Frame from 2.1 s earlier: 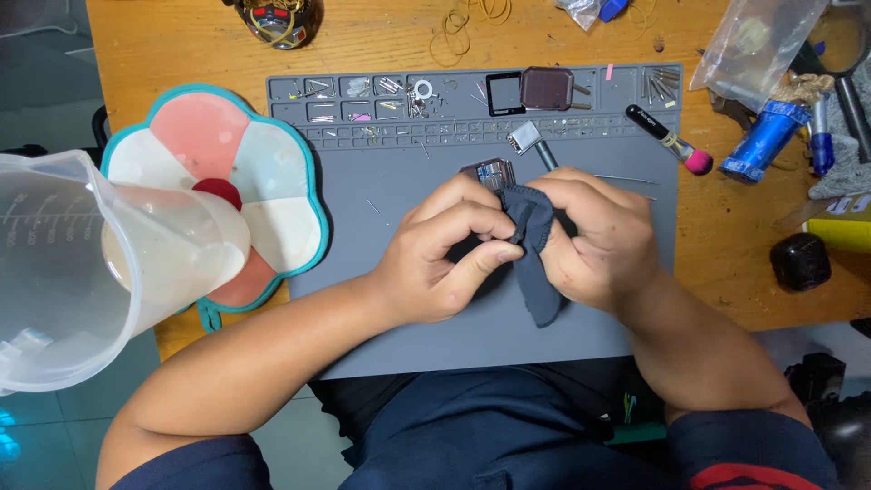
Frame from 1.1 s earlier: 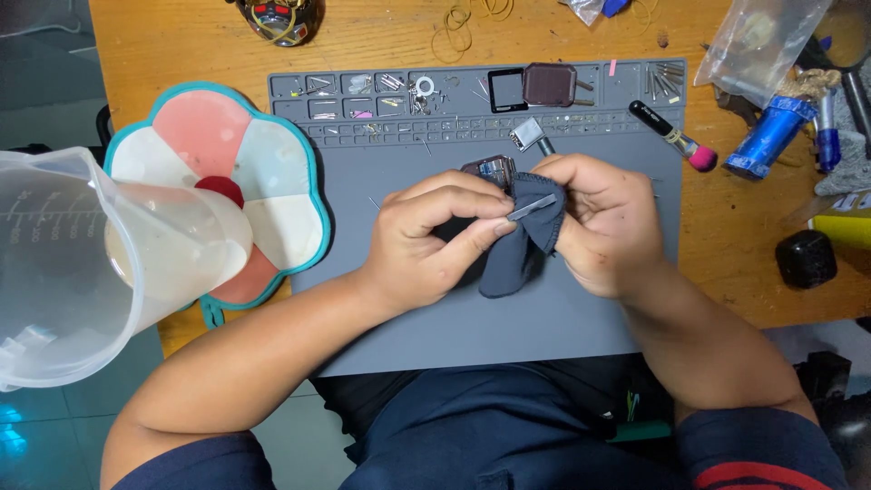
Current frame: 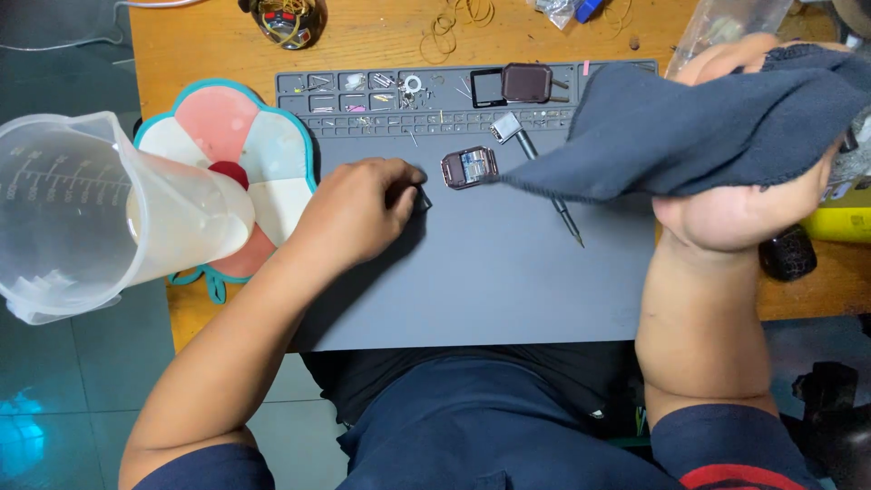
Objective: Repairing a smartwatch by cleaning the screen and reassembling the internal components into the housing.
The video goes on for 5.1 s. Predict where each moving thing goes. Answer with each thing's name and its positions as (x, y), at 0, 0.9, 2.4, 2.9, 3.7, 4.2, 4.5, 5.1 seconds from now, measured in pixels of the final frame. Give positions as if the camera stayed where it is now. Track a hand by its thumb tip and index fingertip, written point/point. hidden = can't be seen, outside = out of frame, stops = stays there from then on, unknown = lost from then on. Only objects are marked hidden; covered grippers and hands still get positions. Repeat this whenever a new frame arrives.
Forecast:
dark grey cleaning cloth: (694, 129) (684, 128) (502, 188) (540, 165) (492, 183) (487, 184) (506, 215) (499, 202)
thin black square frame: (421, 199) hidden hidden (399, 167) hidden hidden hidden hidden
small silver display module: (505, 127) (513, 83) (534, 143) (530, 122) (496, 155) (493, 161) (500, 185) (496, 168)
left hand: (407, 196)/(421, 180) (503, 93)/(500, 88) (441, 137)/(446, 153) (496, 218)/(502, 176) (475, 173)/(460, 176) (466, 161)/(465, 166) (475, 178)/(479, 179) (473, 175)/(470, 165)
right hand: (828, 120)/(746, 88) (756, 122)/(804, 78) (534, 150)/(522, 142) (549, 118)/(548, 107) (515, 158)/(511, 149) (502, 170)/(505, 165) (486, 191)/(496, 184) (495, 166)/(501, 166)

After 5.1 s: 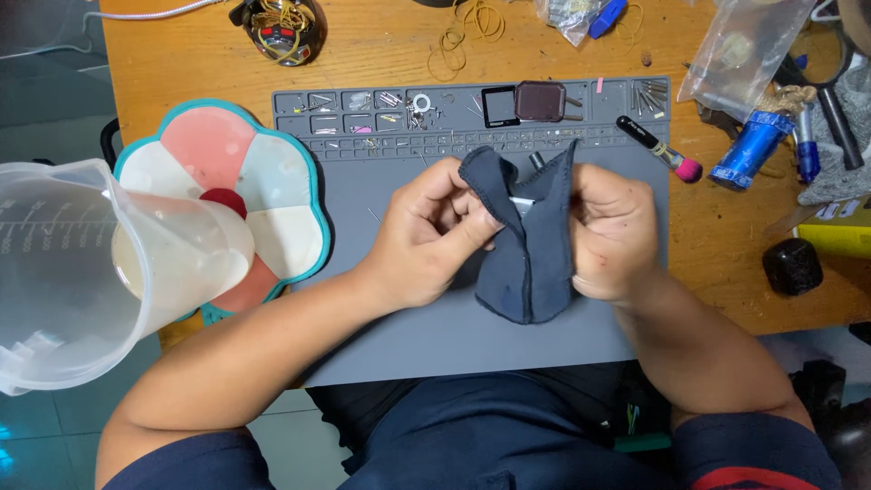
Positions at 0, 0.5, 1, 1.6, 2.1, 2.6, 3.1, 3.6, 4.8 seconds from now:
dark grey cleaning cloth: (525, 238) (525, 239) (543, 229) (525, 229) (533, 223) (542, 226) (542, 226) (536, 233) (533, 238)
left hand: (498, 211)/(495, 201) (499, 215)/(493, 211) (501, 212)/(502, 194) (488, 205)/(492, 191) (492, 204)/(489, 175) (500, 207)/(498, 191) (495, 207)/(499, 194) (493, 209)/(504, 201) (494, 210)/(499, 203)
right hand: (519, 199)/(524, 198) (517, 215)/(523, 191) (520, 203)/(527, 170) (506, 233)/(527, 199) (513, 232)/(524, 198) (509, 219)/(521, 197) (523, 215)/(531, 200) (527, 201)/(526, 200) (502, 235)/(518, 197)

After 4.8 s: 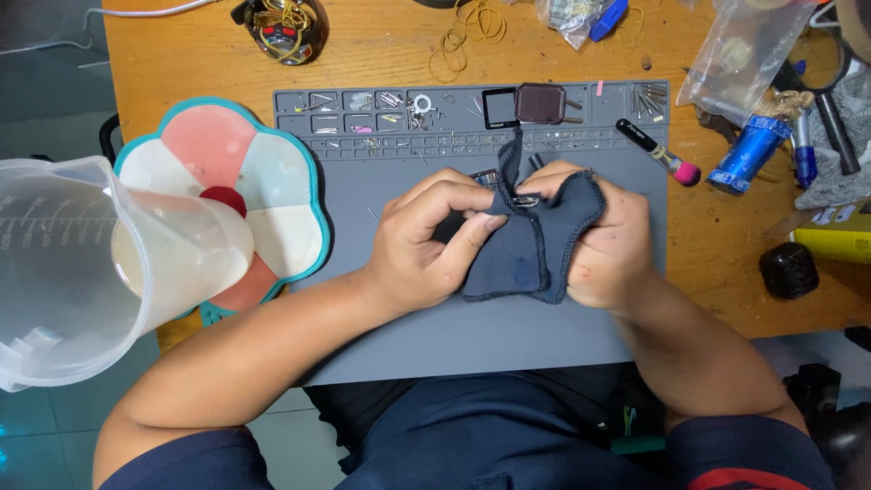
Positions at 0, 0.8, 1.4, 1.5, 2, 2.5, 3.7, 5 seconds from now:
dark grey cleaning cloth: (533, 238) (556, 223) (568, 178) (527, 243) (518, 276) stops
thin black square frame: hidden (416, 210) (426, 221) (427, 217) (459, 207) (485, 158) stops
pink-tipped brush with black handle: (657, 151) (657, 151) (657, 151) (657, 151) (646, 140) (629, 151) (571, 179) (566, 171)
left hand: (495, 210)/(500, 203) (509, 383)/(502, 355) (420, 240)/(399, 188) (416, 233)/(400, 198) (451, 214)/(442, 196) (477, 163)/(466, 161) (483, 176)/(502, 135) (485, 185)/(484, 108)
right hand: (503, 235)/(519, 197) (556, 194)/(550, 216) (621, 168)/(572, 187) (573, 237)/(534, 257) (637, 147)/(651, 113) (633, 140)/(617, 105) (564, 180)/(582, 156) (561, 172)/(578, 150)

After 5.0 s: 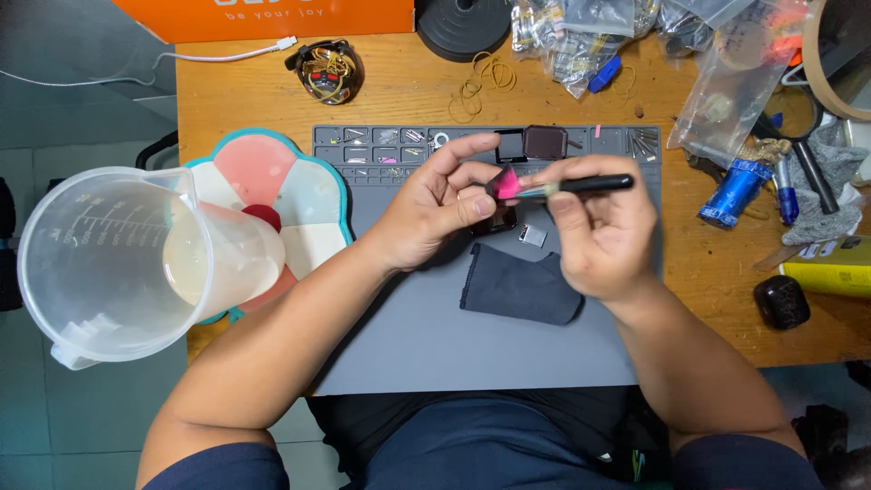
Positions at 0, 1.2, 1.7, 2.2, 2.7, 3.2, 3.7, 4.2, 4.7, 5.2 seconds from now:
thin black square frame: (493, 185) hidden (504, 183) (497, 177) (482, 189) (466, 210) (462, 202) (458, 193) (452, 189) hidden
small silver display module: (533, 235) (533, 235) (533, 235) (533, 235) (533, 235) (536, 236) (526, 227) (495, 185) (492, 178) (494, 194)
pink-tipped brush with black handle: (561, 186) (538, 202) (609, 166) (558, 212) (545, 216) (535, 226) (556, 238) (578, 208) (574, 205) (570, 206)
left hand: (493, 204)/(494, 140) (502, 205)/(511, 166) (501, 208)/(470, 117) (479, 193)/(487, 135) (463, 182)/(496, 170) (472, 180)/(491, 190) (511, 233)/(528, 229) (488, 191)/(514, 175) (483, 183)/(505, 168) (505, 210)/(507, 171)
right hand: (558, 191)/(572, 173) (534, 205)/(539, 195) (611, 171)/(628, 155) (556, 218)/(563, 199) (546, 246)/(543, 216) (542, 246)/(546, 221) (518, 235)/(522, 213) (576, 217)/(561, 193) (577, 207)/(558, 188) (567, 202)/(558, 193)

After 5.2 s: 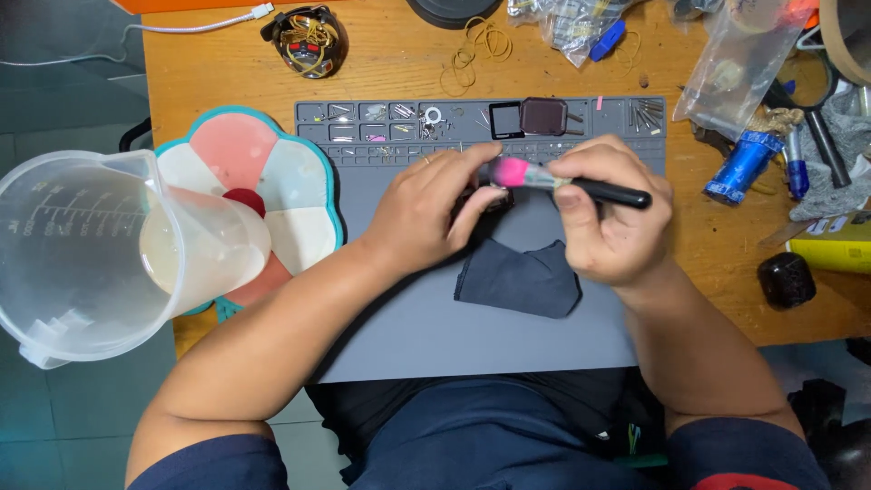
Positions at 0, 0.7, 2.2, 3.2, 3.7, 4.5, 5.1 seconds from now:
thin black square frame: hidden hidden (447, 177) (471, 189) (488, 182) (491, 174) (494, 178)
small silver display module: (487, 173) (469, 136) (481, 150) (494, 187) (490, 180) (496, 174) (499, 177)
pink-tipped brush with black handle: (569, 184) (572, 178) (610, 167) (526, 154) stops
left hand: (499, 190)/(501, 147) (459, 150)/(487, 113) (488, 176)/(485, 147) (462, 169)/(510, 154) (473, 166)/(509, 147) (475, 180)/(510, 144) (489, 186)/(505, 128)
right hand: (566, 180)/(556, 170) (567, 175)/(559, 160) (605, 157)/(588, 145) (505, 197)/(497, 187) (497, 187)/(495, 184) (500, 183)/(500, 175) (521, 179)/(518, 147)

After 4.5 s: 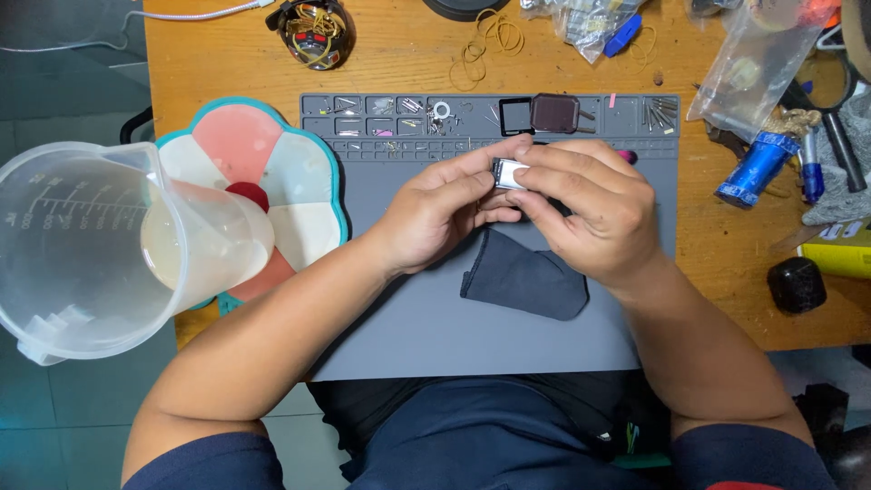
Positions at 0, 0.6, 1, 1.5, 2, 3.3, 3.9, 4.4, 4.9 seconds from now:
thin black square frame: (504, 173) (507, 177) (515, 180) (529, 165) (543, 156) (485, 184) (484, 180) (478, 171) (488, 148)
small silver display module: (512, 174) (514, 177) (515, 187) (529, 172) (544, 159) (488, 182) (486, 180) (482, 171) (491, 151)
yellow rubber band: hidden hidden hidden hidden (473, 47) (473, 47) (469, 37) (457, 40) (517, 148)
left hand: (486, 179)/(523, 141) (501, 185)/(519, 126) (505, 187)/(536, 139) (502, 181)/(516, 149) (491, 221)/(485, 175) (487, 197)/(479, 189) (482, 192)/(479, 187) (482, 185)/(475, 179) (488, 160)/(506, 144)
right hand: (514, 182)/(514, 174) (535, 179)/(533, 146) (534, 182)/(527, 176) (540, 169)/(536, 157) (564, 149)/(551, 139) (512, 69)/(523, 71) (501, 44)/(507, 39) (479, 36)/(476, 40) (543, 127)/(540, 125)

